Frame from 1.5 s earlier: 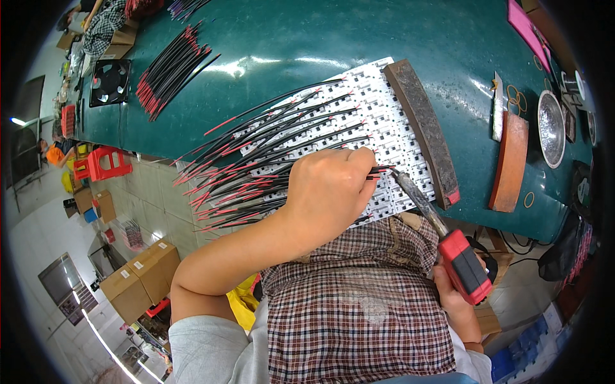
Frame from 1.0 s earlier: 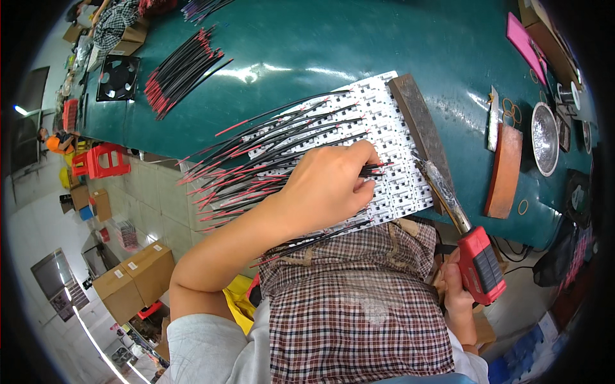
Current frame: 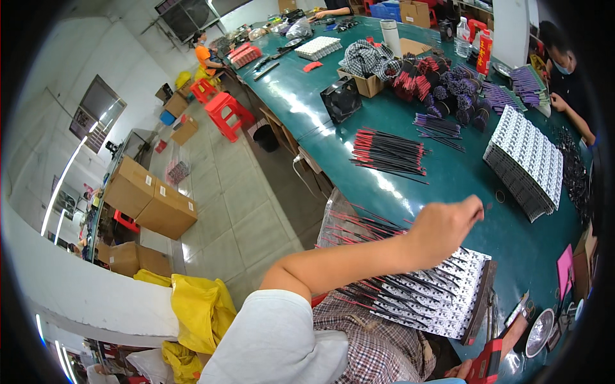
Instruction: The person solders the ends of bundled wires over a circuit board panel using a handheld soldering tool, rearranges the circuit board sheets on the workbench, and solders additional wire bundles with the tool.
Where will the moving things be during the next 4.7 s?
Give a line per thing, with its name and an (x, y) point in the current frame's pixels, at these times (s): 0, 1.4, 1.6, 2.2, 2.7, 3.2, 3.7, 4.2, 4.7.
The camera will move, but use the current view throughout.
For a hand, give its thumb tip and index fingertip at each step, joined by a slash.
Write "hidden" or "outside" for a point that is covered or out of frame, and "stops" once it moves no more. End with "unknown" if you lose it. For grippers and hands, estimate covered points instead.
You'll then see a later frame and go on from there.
red and black soldering gun: (488, 355) (498, 302) (497, 298) (486, 293) (501, 327) (457, 381) outside stops
small bundle of black wires with red tips: (408, 276) (408, 276) (408, 276) (408, 276) (429, 270) (419, 276) stops
left hand: (474, 219)/(474, 216) (415, 323)/(455, 299) (415, 324)/(452, 301) (396, 324)/(436, 295) (440, 295)/(438, 287) (429, 302)/(426, 293) (425, 306)/(425, 300) stops
right hand: (449, 373)/(449, 378) (490, 310)/(502, 313) (479, 312)/(498, 303) (472, 305)/(492, 298) (467, 334)/(490, 329) (431, 382)/(441, 379) outside/(421, 383) stops

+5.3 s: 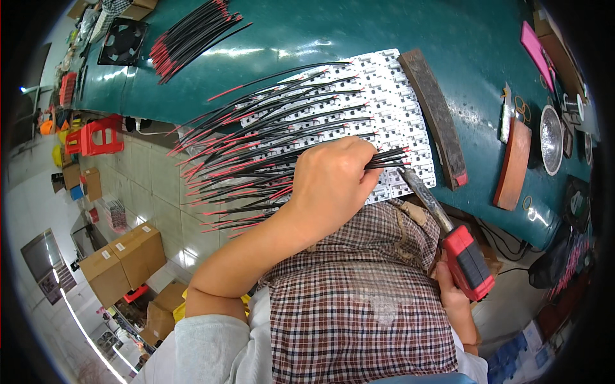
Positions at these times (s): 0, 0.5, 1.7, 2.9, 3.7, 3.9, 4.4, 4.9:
red and black soldering gun: (461, 246) (456, 243) (465, 248) (455, 254) (458, 257) (458, 255) (464, 263) (451, 262)
small bundle of black wires with red tips: (290, 173) (292, 174) (285, 171) (296, 194) (295, 187) (295, 186) (290, 203) (300, 208)
left hand: (375, 169)/(367, 161) (376, 169)/(367, 163) (370, 151)/(369, 143) (376, 179)/(367, 181) (378, 179)/(369, 179) (380, 178)/(372, 174) (376, 175)/(378, 167) (379, 191)/(372, 190)
right hand: (432, 268)/(439, 252) (430, 267)/(437, 252) (434, 272)/(441, 258) (426, 273)/(434, 259) (428, 276)/(435, 263) (429, 275)/(436, 262) (432, 283)/(442, 268) (430, 278)/(438, 266)

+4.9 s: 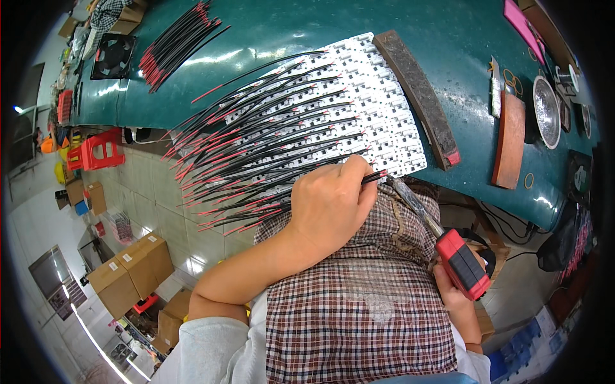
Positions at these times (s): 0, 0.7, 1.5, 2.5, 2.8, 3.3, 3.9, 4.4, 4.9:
red and black soldering gun: (454, 250) (455, 252) (468, 248) (474, 155) (459, 121) (458, 117) (464, 123) (462, 126) (479, 132)
small bundle of black wires with red tips: (290, 203) (289, 201) (290, 199) (259, 86) (259, 91) (266, 89) (267, 87) (265, 81) (267, 78)
left hand: (369, 179)/(361, 178) (370, 178)/(364, 173) (369, 181)/(366, 175) (341, 54)/(331, 57) (342, 56)/(334, 53) (346, 56)/(339, 52) (346, 54)/(337, 51) (347, 56)/(343, 49) (346, 56)/(339, 53)
right hand: (433, 267)/(439, 254) (432, 269)/(441, 258) (437, 270)/(445, 258) (444, 187)/(454, 165) (434, 160)/(446, 131) (434, 153)/(443, 135) (440, 162)/(447, 140) (437, 164)/(446, 137) (451, 167)/(465, 142)

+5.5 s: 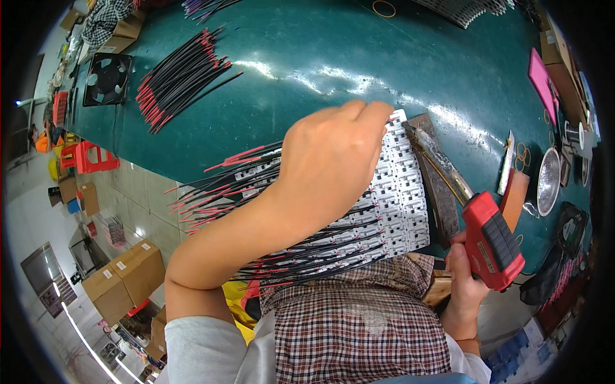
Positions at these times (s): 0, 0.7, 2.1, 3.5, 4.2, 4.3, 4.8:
red and black soldering gun: (484, 219) (466, 218) (482, 223) (466, 215) (477, 221) (480, 223) (470, 231)
small bundle of black wires with red tips: (281, 147) (294, 152) (300, 159) hidden hidden hidden hidden
thick bundle of black wires with red tips: hidden hidden hidden (154, 110) (274, 104) (277, 92) (329, 161)
left hand: (379, 128)/(376, 123) (376, 141)/(369, 142) (363, 144)/(364, 140) (127, 89)/(141, 75) (311, 92)/(300, 80) (306, 95)/(300, 85) (374, 161)/(368, 142)
right hand: (452, 247)/(469, 226) (438, 245)/(451, 227) (450, 247)/(466, 229) (437, 242)/(449, 232) (447, 245)/(460, 229) (447, 248)/(458, 231) (442, 254)/(455, 238)

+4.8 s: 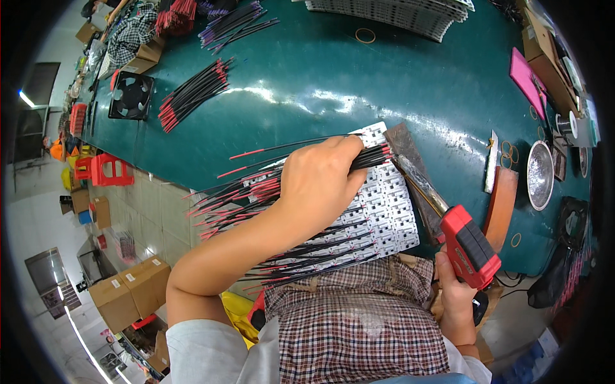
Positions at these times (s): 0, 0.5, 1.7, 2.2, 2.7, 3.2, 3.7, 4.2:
red and black soldering gun: (461, 230) (455, 227) (459, 229) (466, 231) (469, 234) (466, 243) (456, 241) (459, 242)
thick bundle of black wires with red tips: (322, 170) (325, 172) (327, 167) (330, 168) (320, 159) (327, 187) stops
left hand: (361, 168)/(355, 152) (360, 167)/(354, 157) (363, 166)/(361, 150) (363, 167)/(359, 154) (368, 143)/(354, 139) (368, 179)/(363, 170) (369, 178)/(359, 175) (370, 176)/(362, 171)
right hand: (435, 256)/(446, 238) (430, 254)/(436, 242) (433, 257)/(446, 237) (437, 258)/(452, 236) (440, 258)/(456, 236) (439, 268)/(451, 247) (429, 268)/(436, 253) (433, 269)/(439, 256)

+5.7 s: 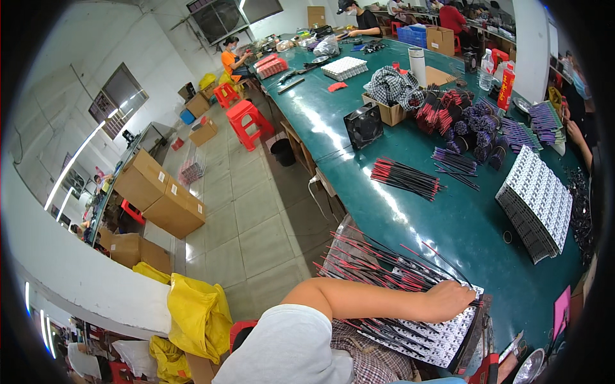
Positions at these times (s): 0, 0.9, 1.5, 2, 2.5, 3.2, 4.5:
red and black soldering gun: (489, 365) (482, 379) (461, 382) outside outside outside outside
thick bundle of black wires with red tips: (430, 286) (432, 294) (417, 298) (424, 299) (426, 302) (428, 305) (438, 299)
left hand: (461, 306)/(462, 299) (459, 318)/(457, 310) (447, 322)/(446, 313) (449, 316)/(449, 308) unknown
right hand: (459, 380)/outside outside outside/(452, 382) outside outside outside outside

